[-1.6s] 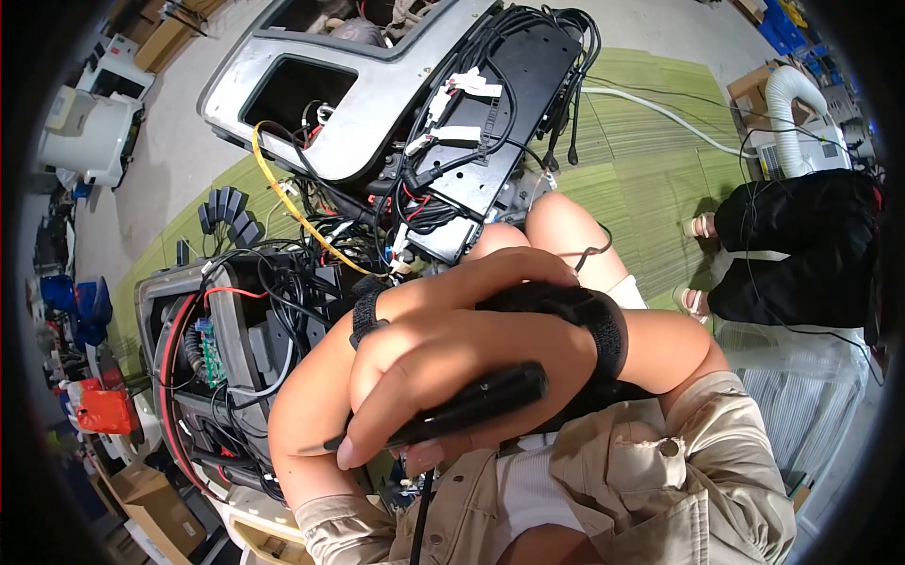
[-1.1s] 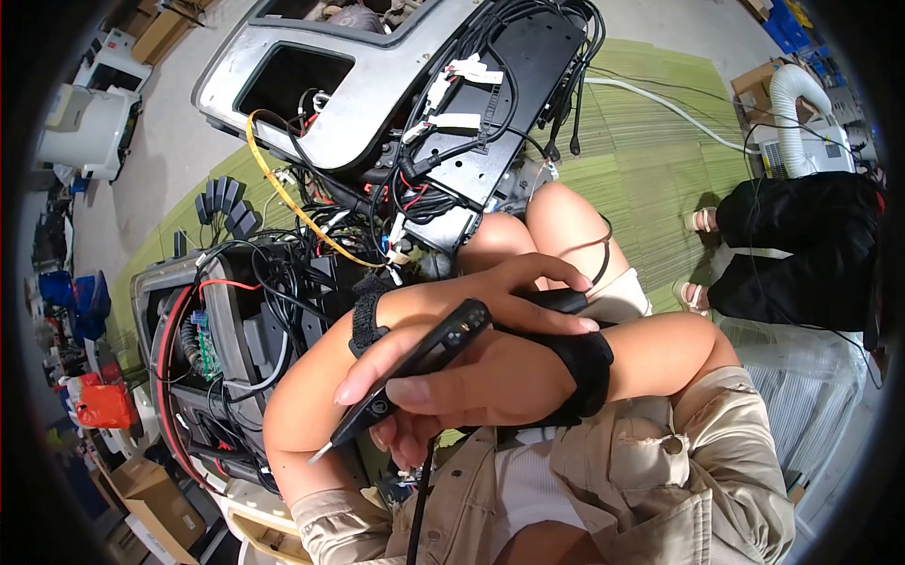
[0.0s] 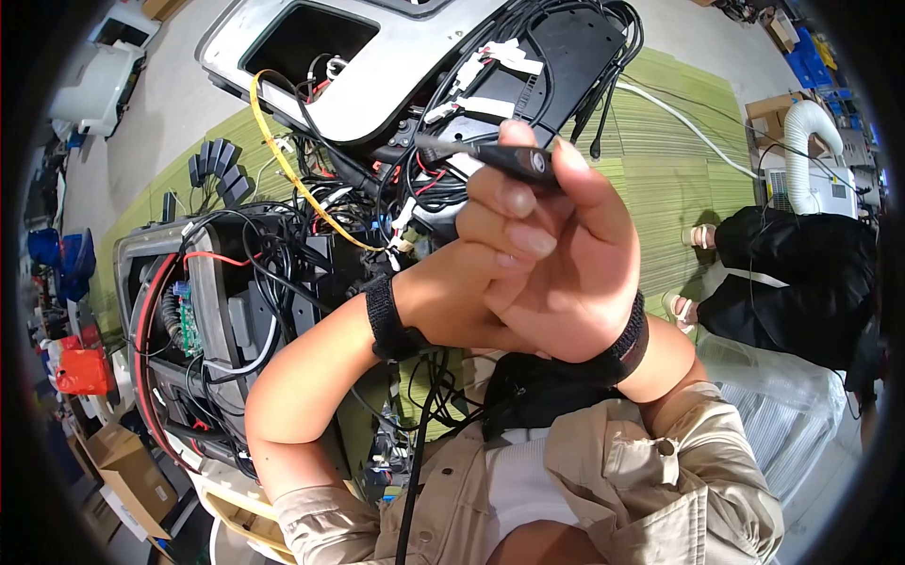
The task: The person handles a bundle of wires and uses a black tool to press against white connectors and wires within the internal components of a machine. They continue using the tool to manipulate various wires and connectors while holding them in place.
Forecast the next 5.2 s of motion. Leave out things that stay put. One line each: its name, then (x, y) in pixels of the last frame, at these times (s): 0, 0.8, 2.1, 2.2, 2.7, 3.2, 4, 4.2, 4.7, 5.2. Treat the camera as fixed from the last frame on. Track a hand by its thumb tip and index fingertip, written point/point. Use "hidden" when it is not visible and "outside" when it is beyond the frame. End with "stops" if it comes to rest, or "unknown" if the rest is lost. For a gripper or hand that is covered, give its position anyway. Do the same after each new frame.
black pen-shaped tester screwdriver: (506, 161) (487, 210) (621, 168) (611, 174) (567, 188) (530, 151) (420, 186) (435, 184) (443, 160) (430, 162)
left hand: (536, 341)/(559, 259) (544, 341)/(551, 273) (533, 313)/(558, 252) (533, 315)/(553, 251) (534, 322)/(546, 283) (543, 296)/(536, 259) (534, 291)/(559, 277) (539, 315)/(563, 307) (538, 295)/(565, 278) (531, 280)/(563, 263)
right hand: (570, 137)/(507, 106) (463, 213)/(442, 168) (587, 155)/(596, 117) (573, 159)/(582, 124) (520, 181)/(515, 132) (498, 182)/(471, 141) (423, 215)/(393, 195) (425, 221)/(399, 179) (433, 205)/(411, 169) (434, 202)/(401, 180)

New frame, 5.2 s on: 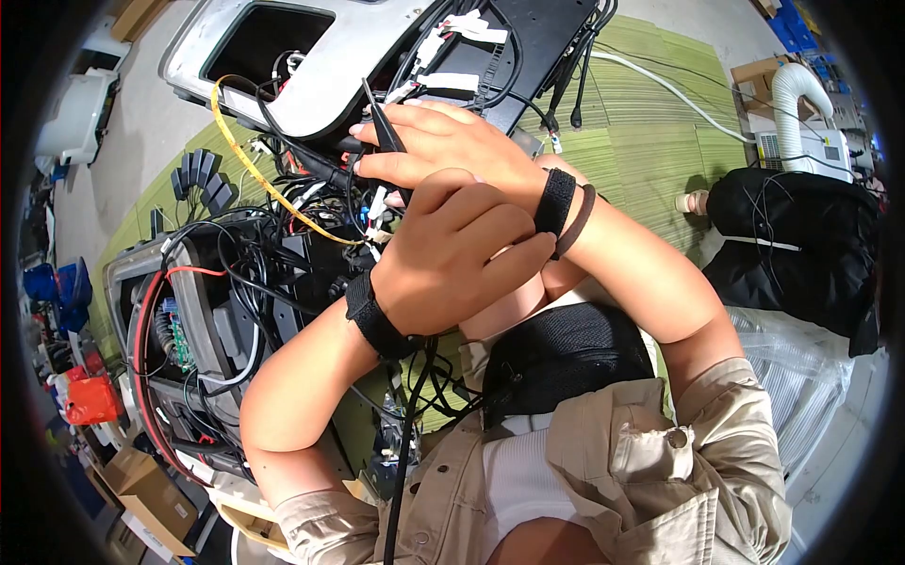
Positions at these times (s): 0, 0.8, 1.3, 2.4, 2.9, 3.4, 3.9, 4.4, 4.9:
black pen-shaped tester screwdriver: (393, 145) (389, 147) (391, 147) (416, 127) (470, 28) (467, 28) (463, 39) (458, 44) (453, 46)
left hand: (512, 262)/(545, 240) (519, 252)/(542, 228) (518, 256)/(530, 238) (532, 261)/(552, 237) (538, 285)/(590, 219) (554, 296)/(575, 196) (541, 314)/(565, 209) (537, 294)/(571, 190) (535, 314)/(564, 209)
right hand: (402, 188)/(365, 168) (401, 189)/(363, 172) (402, 187)/(359, 172) (403, 174)/(370, 135) (468, 57)/(439, 4) (468, 51)/(440, 6) (466, 61)/(433, 16) (459, 68)/(428, 23) (458, 71)/(424, 27)

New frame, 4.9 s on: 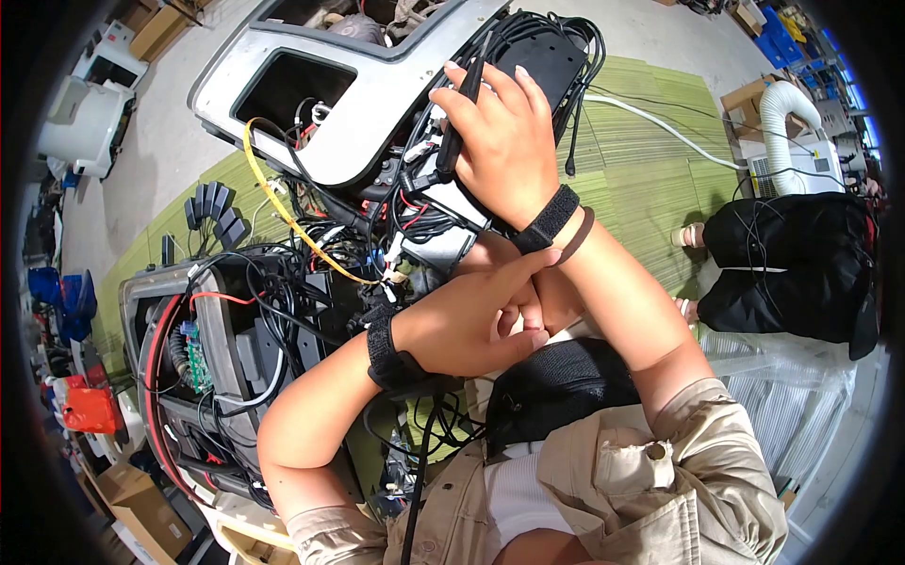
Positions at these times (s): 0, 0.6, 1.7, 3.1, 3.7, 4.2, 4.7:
black pen-shaped tester screwdriver: (461, 112) (457, 122) (468, 127) (497, 132) (511, 125) (495, 133) (496, 184)
left hand: (532, 340)/(555, 250) (521, 337)/(554, 255) (537, 340)/(537, 299) (539, 351)/(546, 290) (532, 344)/(544, 287) (540, 350)/(549, 292) (519, 335)/(514, 325)
right hand: (465, 133)/(438, 95) (456, 135)/(433, 102) (424, 131)/(429, 74) (458, 116)/(468, 59) (468, 110)/(480, 55) (455, 128)/(465, 73) (465, 194)/(460, 158)

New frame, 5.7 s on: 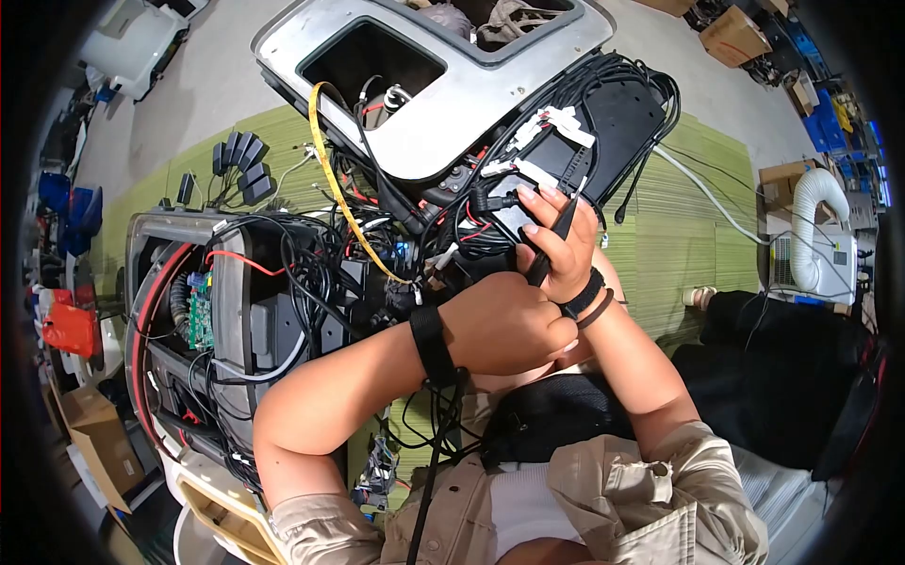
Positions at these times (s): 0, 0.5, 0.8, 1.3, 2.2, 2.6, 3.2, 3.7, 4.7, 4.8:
black pen-shaped tester screwdriver: (556, 236) (559, 237) (564, 235) (627, 253) (573, 259) (569, 261) stops
right hand: (517, 240)/(528, 227) (519, 243)/(532, 228) (523, 245)/(539, 225) (645, 282)/(611, 201) (557, 265)/(551, 233) (553, 267)/(547, 238) (552, 268)/(547, 245) (549, 269)/(549, 251) (545, 262)/(549, 247) (543, 258)/(550, 242)

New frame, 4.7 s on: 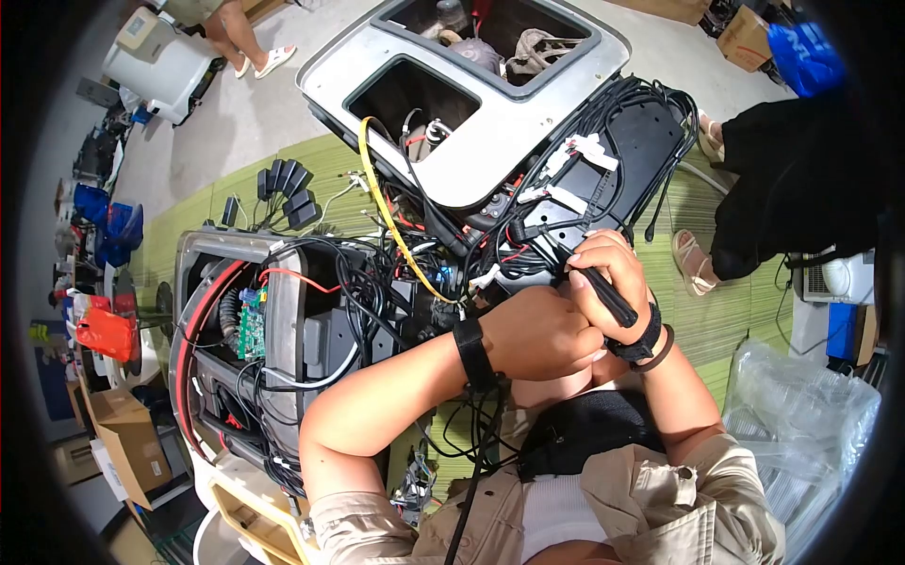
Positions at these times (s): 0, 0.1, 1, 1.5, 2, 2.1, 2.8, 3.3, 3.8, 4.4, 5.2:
black pen-shaped tester screwdriver: (595, 282) (596, 280) (594, 284) (606, 275) (570, 215) (574, 218) (629, 213) (606, 216) (599, 220) (580, 220) (580, 222)
right hand: (575, 278)/(578, 264) (574, 275)/(578, 260) (575, 277)/(575, 266) (579, 267)/(579, 253) (531, 222)/(543, 221) (529, 223)/(542, 219) (577, 183)/(567, 175) (567, 204)/(570, 185) (565, 208)/(575, 209) (543, 218)/(562, 211) (540, 221)/(555, 211)

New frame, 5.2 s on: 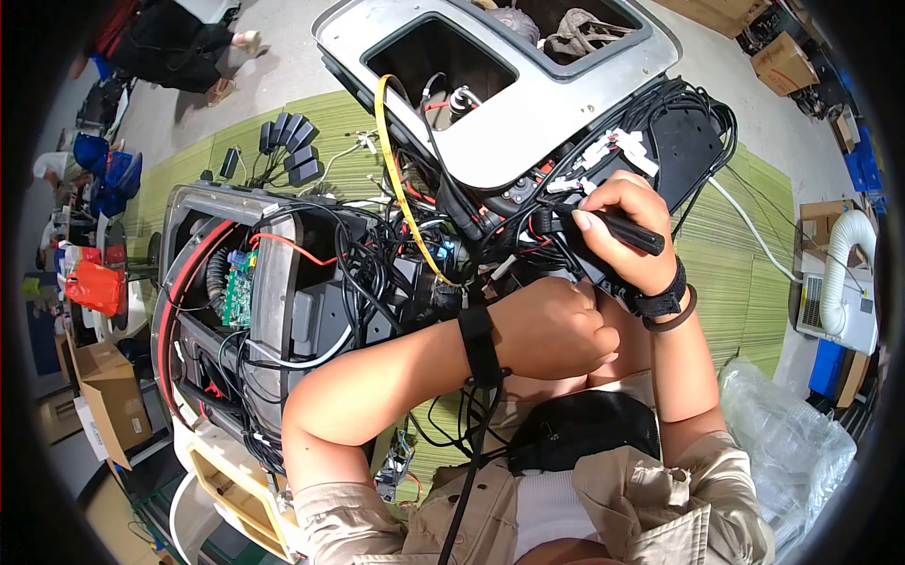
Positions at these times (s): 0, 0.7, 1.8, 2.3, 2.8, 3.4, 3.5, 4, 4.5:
black pen-shaped tester screwdriver: (617, 227) (616, 229) (617, 212) (621, 215) (625, 215) (632, 205) (631, 204) (637, 209) (637, 209)
right hand: (574, 219)/(591, 211) (575, 218)/(592, 212) (578, 206)/(590, 195) (585, 205)/(596, 201) (594, 201)/(606, 197) (602, 195)/(614, 179) (599, 197)/(613, 178) (608, 189)/(618, 190) (605, 189)/(616, 193)

